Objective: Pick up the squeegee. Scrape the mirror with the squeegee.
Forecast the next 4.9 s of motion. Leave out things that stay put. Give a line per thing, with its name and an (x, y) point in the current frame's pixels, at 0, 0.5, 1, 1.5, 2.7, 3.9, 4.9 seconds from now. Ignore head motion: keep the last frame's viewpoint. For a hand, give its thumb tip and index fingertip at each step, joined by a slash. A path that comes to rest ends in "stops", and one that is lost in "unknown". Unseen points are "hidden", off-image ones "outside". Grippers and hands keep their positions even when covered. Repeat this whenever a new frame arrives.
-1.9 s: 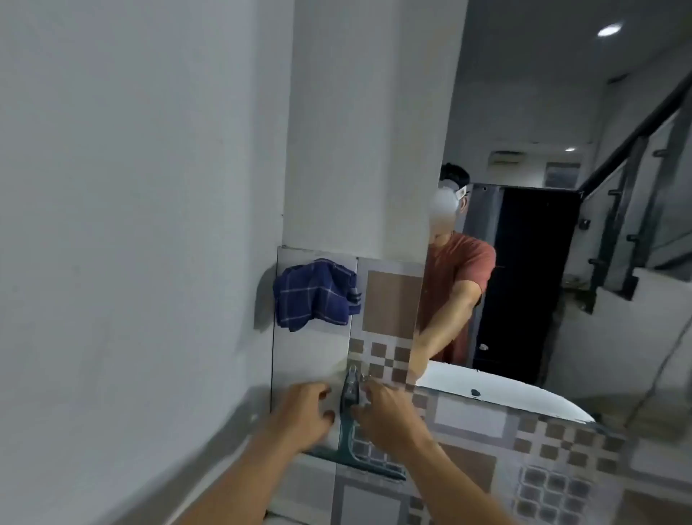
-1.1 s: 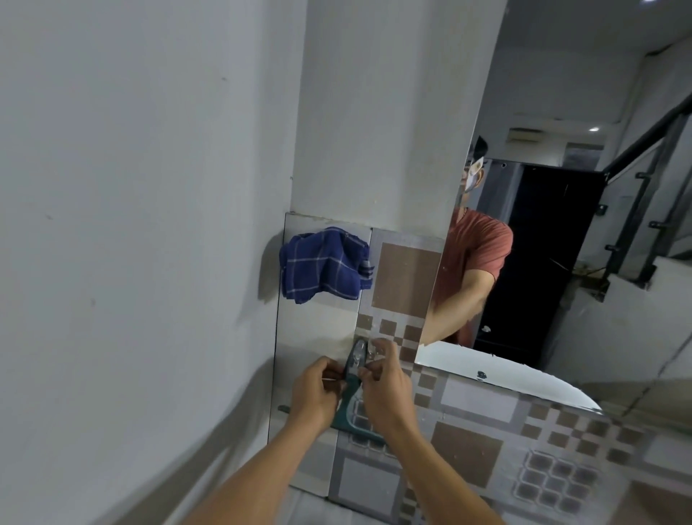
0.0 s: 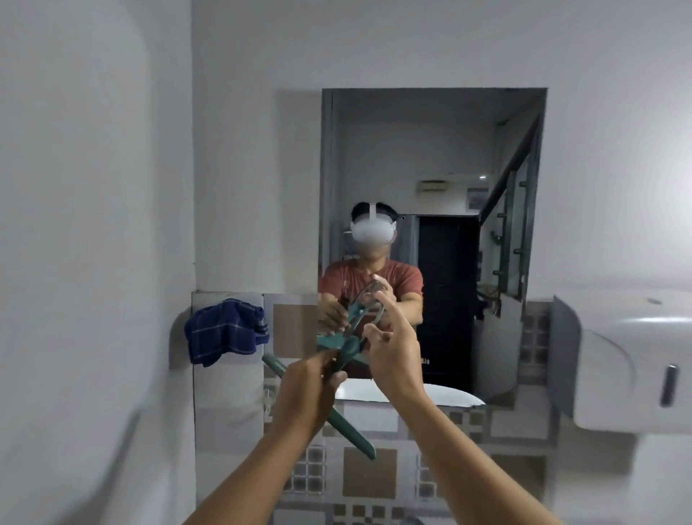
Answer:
teal squeegee: (333, 370) (366, 279) (360, 211) (350, 158) (475, 141) (495, 175) (453, 217)
left hand: (345, 367)/(343, 360) (366, 285)/(374, 276) (361, 241)/(360, 221) (367, 317)/(367, 270) (367, 320)/(371, 269) (365, 317)/(369, 269) (351, 351)/(351, 298)
right hand: (372, 328)/(377, 291) (400, 289)/(408, 255) (388, 225)/(385, 204) (380, 162)/(367, 144) (511, 158)/(508, 138) (504, 211)/(508, 199) (427, 245)/(461, 224)

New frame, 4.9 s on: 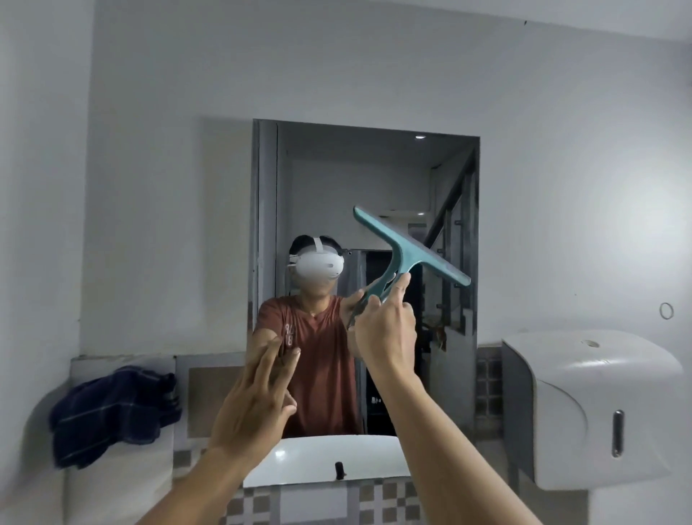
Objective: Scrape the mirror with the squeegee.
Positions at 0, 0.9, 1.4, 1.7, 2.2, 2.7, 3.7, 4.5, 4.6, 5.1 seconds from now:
teal squeegee: (405, 261) (319, 281) (356, 310) (379, 304) (432, 309) (423, 352) (313, 403) (408, 375) (415, 370) (441, 420)
left hand: (293, 420)/(293, 353) (266, 442)/(275, 378) (256, 416)/(261, 396) (278, 400)/(278, 365) (299, 308)/(307, 260) (290, 292)/(298, 252) (284, 285)/(297, 244) (296, 351)/(299, 301) stops
right hand: (378, 292)/(413, 268) (311, 329)/(329, 292) (408, 352)/(380, 312) (439, 338)/(404, 299) (469, 359)/(454, 313) (404, 402)/(434, 362) (318, 464)/(326, 408) (463, 415)/(431, 369) (471, 409)/(440, 365) (449, 480)/(459, 426)

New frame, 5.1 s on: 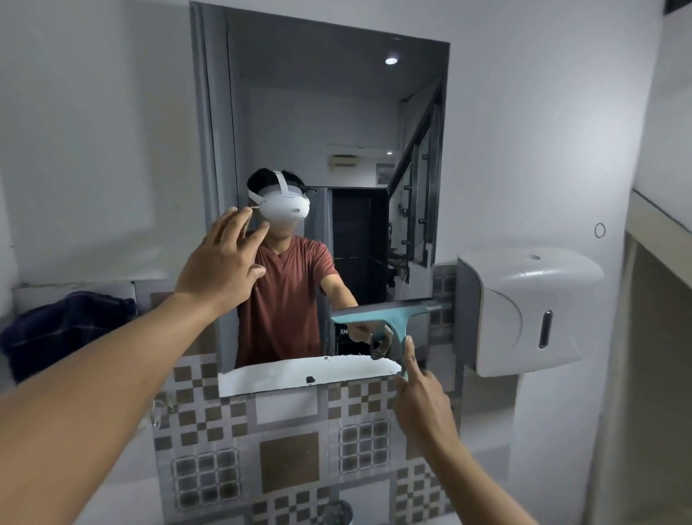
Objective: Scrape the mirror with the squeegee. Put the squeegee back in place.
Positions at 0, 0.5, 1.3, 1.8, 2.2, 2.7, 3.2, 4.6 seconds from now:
teal squeegee: (399, 327) (384, 347) (316, 375) (262, 391) (271, 409) (277, 424) (293, 451) (241, 474)
left hand: (258, 273)/(258, 225) (244, 248)/(255, 201) (242, 248)/(253, 201) (246, 249)/(257, 202) (242, 248)/(244, 212) (241, 247)/(243, 214) (257, 285)/(260, 246) (244, 419)/(250, 400)
right hand: (404, 374)/(414, 330) (367, 403)/(395, 356) (278, 403)/(318, 375) (229, 442)/(269, 396) (273, 467)/(290, 411) (273, 481)/(289, 438) (306, 491)/(309, 475) (253, 372)/(255, 340)

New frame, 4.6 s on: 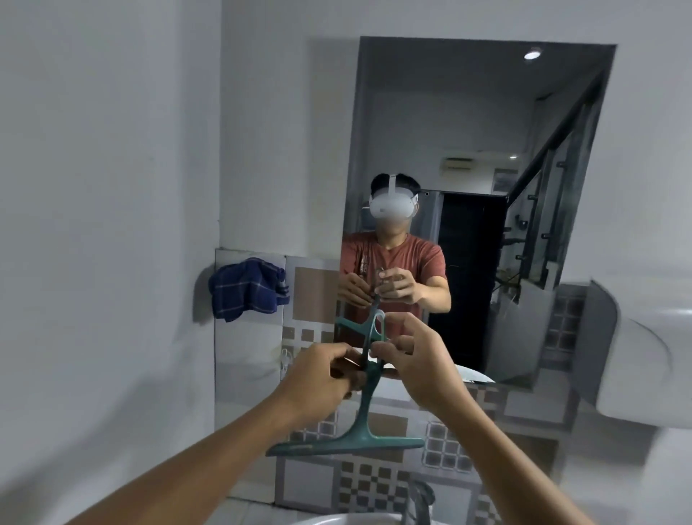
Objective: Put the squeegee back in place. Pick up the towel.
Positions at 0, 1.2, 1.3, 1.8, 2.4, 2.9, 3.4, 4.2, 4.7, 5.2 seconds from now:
teal squeegee: (362, 417) (274, 400) (275, 400) (277, 406) (278, 410) (282, 400) (282, 400) (282, 400) (282, 400) hidden
blue plaid towel: (248, 287) (248, 287) (248, 287) (248, 287) (248, 287) (248, 287) (257, 286) (308, 278) (380, 281) (425, 219)
left hand: (362, 380)/(368, 366) (277, 367)/(283, 330) (279, 371)/(285, 334) (277, 382)/(286, 346) (277, 391)/(282, 355) (257, 335)/(259, 315) (248, 273)/(258, 254) (300, 253)/(302, 246) (372, 253)/(381, 235) (421, 184)/(422, 182)
right hand: (375, 344)/(379, 319) (293, 363)/(288, 327) (297, 365)/(290, 328) (296, 386)/(292, 343) (292, 392)/(290, 351) (290, 324)/(291, 302) (267, 264)/(271, 271) (332, 249)/(327, 249) (393, 263)/(391, 256) (457, 184)/(460, 175)

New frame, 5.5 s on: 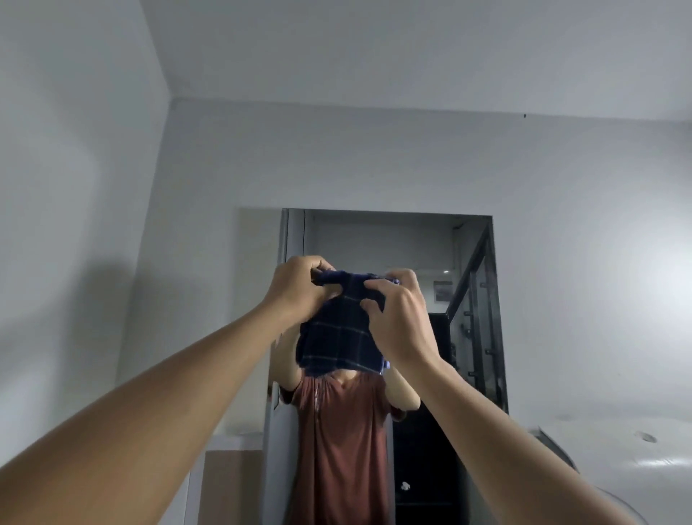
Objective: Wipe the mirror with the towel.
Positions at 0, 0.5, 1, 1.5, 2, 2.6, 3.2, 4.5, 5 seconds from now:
blue plaid towel: (342, 323) (332, 306) (339, 295) (302, 262) (371, 256) (461, 286) (374, 307) (466, 361) (411, 414)
left hand: (339, 287)/(336, 280) (330, 275)/(316, 260) (298, 365)/(287, 336) (332, 419)/(308, 361) (332, 418)/(314, 362) (331, 415)/(314, 362) (316, 477)/(304, 415) (342, 367)/(339, 320) (320, 340)/(322, 301)
right hand: (368, 297)/(366, 282) (357, 303)/(351, 277) (317, 285)/(333, 248) (280, 258)/(262, 228) (334, 255)/(351, 215) (434, 276)/(457, 252) (341, 308)/(353, 278) (441, 359)/(452, 325) (381, 412)/(399, 379)

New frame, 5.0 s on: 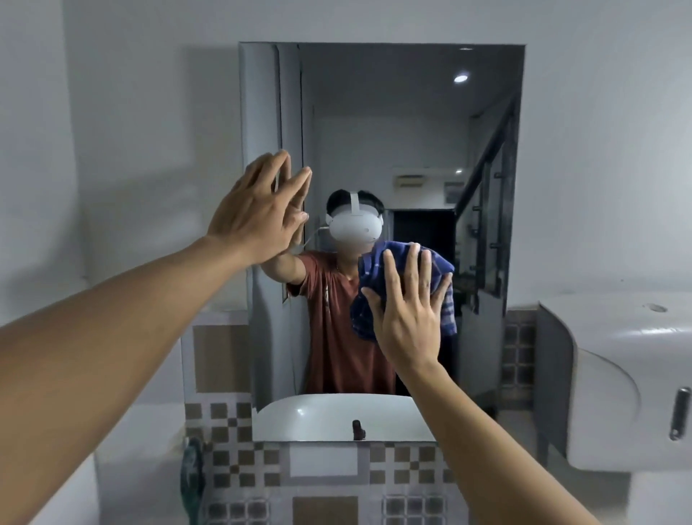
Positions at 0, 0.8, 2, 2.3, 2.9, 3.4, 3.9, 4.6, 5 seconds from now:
blue plaid towel: (404, 290) (345, 335) (390, 360) (309, 357) (384, 380) (459, 423) (374, 417) (286, 425) (240, 444)
left hand: (301, 212)/(302, 166) (301, 227)/(299, 179) (307, 268)/(307, 225) (289, 251)/(299, 223) (297, 277)/(303, 231) (306, 291)/(299, 236) (303, 287)/(297, 235) (294, 289)/(299, 243) (191, 367)/(224, 330)
right hand: (371, 286)/(392, 254) (314, 347)/(317, 307) (355, 360)/(374, 323) (280, 367)/(281, 329) (355, 388)/(358, 350) (431, 426)/(449, 384) (349, 440)/(341, 402) (269, 456)/(249, 427) (242, 408)/(230, 389)

